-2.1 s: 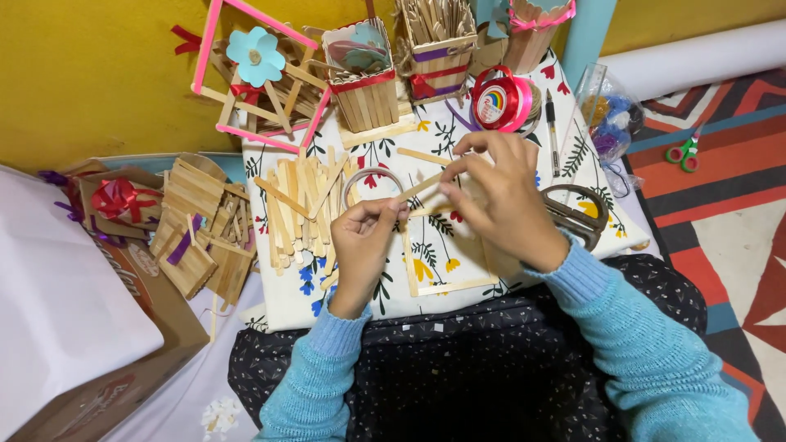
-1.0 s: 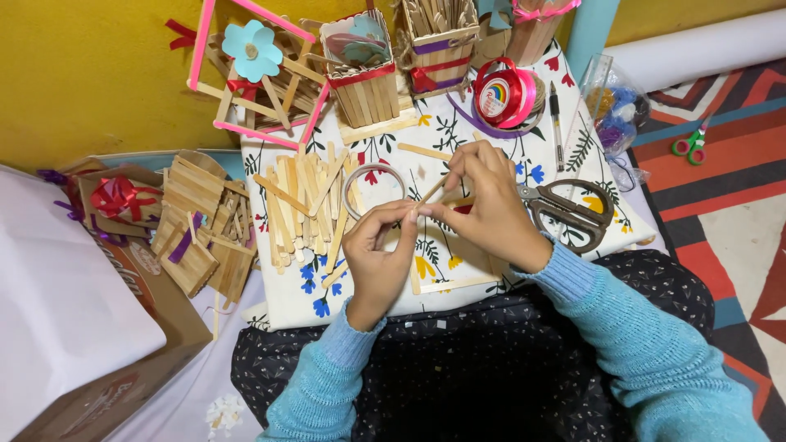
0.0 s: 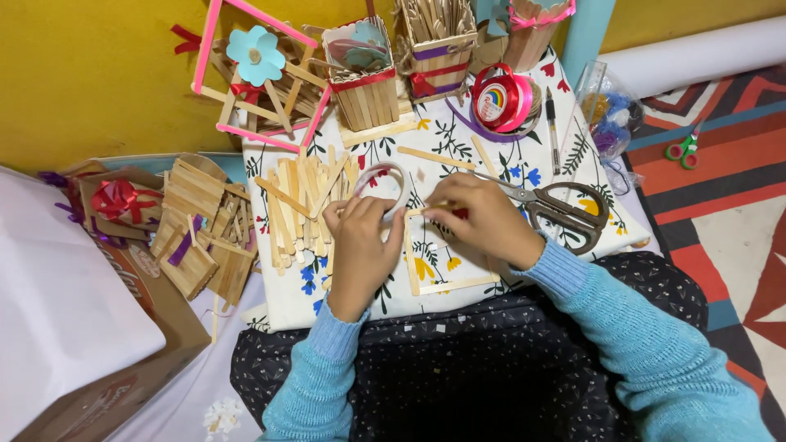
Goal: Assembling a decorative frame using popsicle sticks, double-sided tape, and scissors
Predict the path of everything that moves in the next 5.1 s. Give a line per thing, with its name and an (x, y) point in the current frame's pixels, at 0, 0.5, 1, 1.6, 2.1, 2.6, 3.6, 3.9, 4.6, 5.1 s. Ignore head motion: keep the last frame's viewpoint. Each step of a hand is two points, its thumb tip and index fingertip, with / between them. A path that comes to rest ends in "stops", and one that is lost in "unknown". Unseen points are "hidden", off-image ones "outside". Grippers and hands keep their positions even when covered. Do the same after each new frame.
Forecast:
wooden popsicle stick: (452, 216) (469, 224) (486, 232) (486, 232) (486, 232) (486, 232) (486, 232) (479, 230) (463, 226) (423, 189)
roll of white double-sided tape: (381, 192) (436, 200) (460, 206) (455, 214) (465, 220) (467, 224) (477, 223) (477, 224) (388, 194) (385, 195)
large scissors with dark brown handles: (538, 203) (538, 203) (542, 202) (561, 216) (555, 228) (555, 227) (559, 197) stops
left hand: (403, 209)/(398, 209) (447, 230)/(451, 217) (464, 228)/(453, 197) (456, 227)/(450, 205) (465, 241)/(460, 214) (470, 245)/(465, 218) (473, 248)/(468, 213) (473, 249)/(471, 214) (411, 213)/(426, 195) (424, 209)/(430, 210)
right hand: (432, 216)/(431, 208) (463, 219)/(459, 214) (567, 221)/(567, 202) (546, 256)/(577, 214) (557, 248)/(573, 225) (553, 255)/(575, 215) (542, 206)/(540, 195) (479, 221)/(480, 216) (506, 219)/(494, 203) (432, 204)/(442, 150)

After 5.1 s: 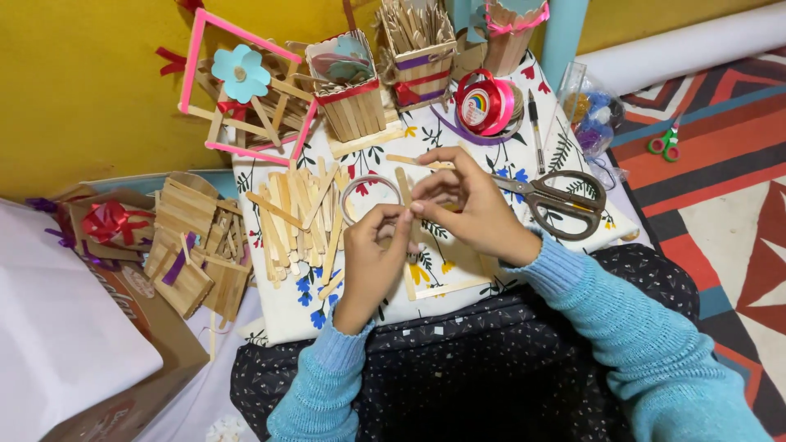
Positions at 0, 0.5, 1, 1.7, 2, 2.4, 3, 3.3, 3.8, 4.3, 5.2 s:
wooden popsicle stick: (405, 196) (431, 212) (423, 210) (426, 206) (424, 206) (430, 199) (388, 202) (384, 200) (371, 218) (374, 222) (369, 230)
left hand: (407, 216)/(413, 217) (402, 216)/(404, 209) (409, 225)/(403, 208) (407, 223)/(412, 206) (408, 221)/(412, 205) (410, 225)/(414, 209) (364, 215)/(365, 204) (331, 205)/(356, 200) (403, 212)/(404, 202) (405, 218)/(403, 210) (397, 221)/(397, 214)
right hand: (415, 211)/(421, 158) (430, 214)/(417, 191) (414, 212)/(416, 212) (416, 211)/(419, 211) (414, 214)/(419, 211) (417, 219)/(436, 217) (433, 203)/(425, 208) (431, 197)/(420, 199) (423, 211)/(411, 205) (416, 219)/(416, 211) (422, 205)/(414, 193)

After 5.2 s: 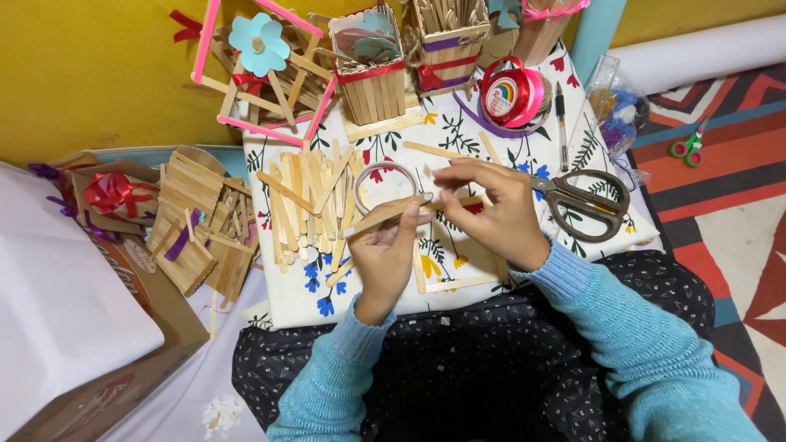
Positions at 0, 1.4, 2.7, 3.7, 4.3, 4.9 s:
wooden popsicle stick: (387, 215) (377, 241) (425, 239) (427, 250) (423, 251) (427, 257)
left hand: (417, 207)/(417, 200) (424, 209)/(430, 213) (431, 222)/(435, 226) (433, 229)/(435, 230) (428, 229)/(431, 232) (426, 225)/(430, 222)
right hand: (443, 192)/(437, 179) (431, 195)/(436, 199) (449, 202)/(438, 192) (447, 206)/(437, 199) (441, 213)/(437, 198) (430, 209)/(432, 204)

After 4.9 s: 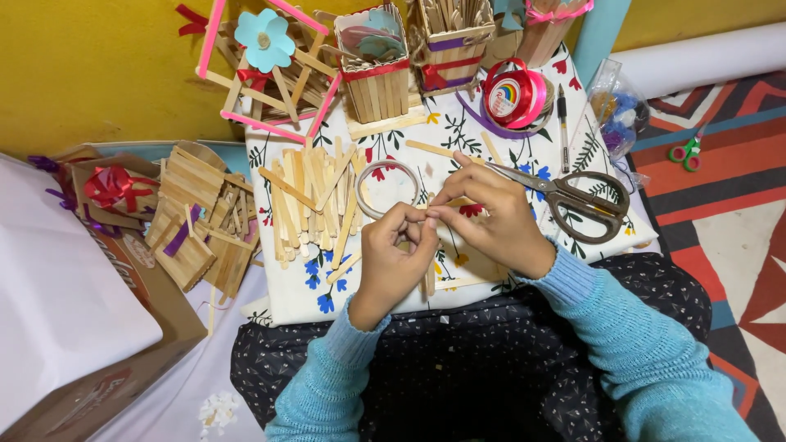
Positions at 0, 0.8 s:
wooden popsicle stick: (430, 255) (436, 224)
right hand: (434, 208)/(436, 203) (470, 193)/(460, 173)

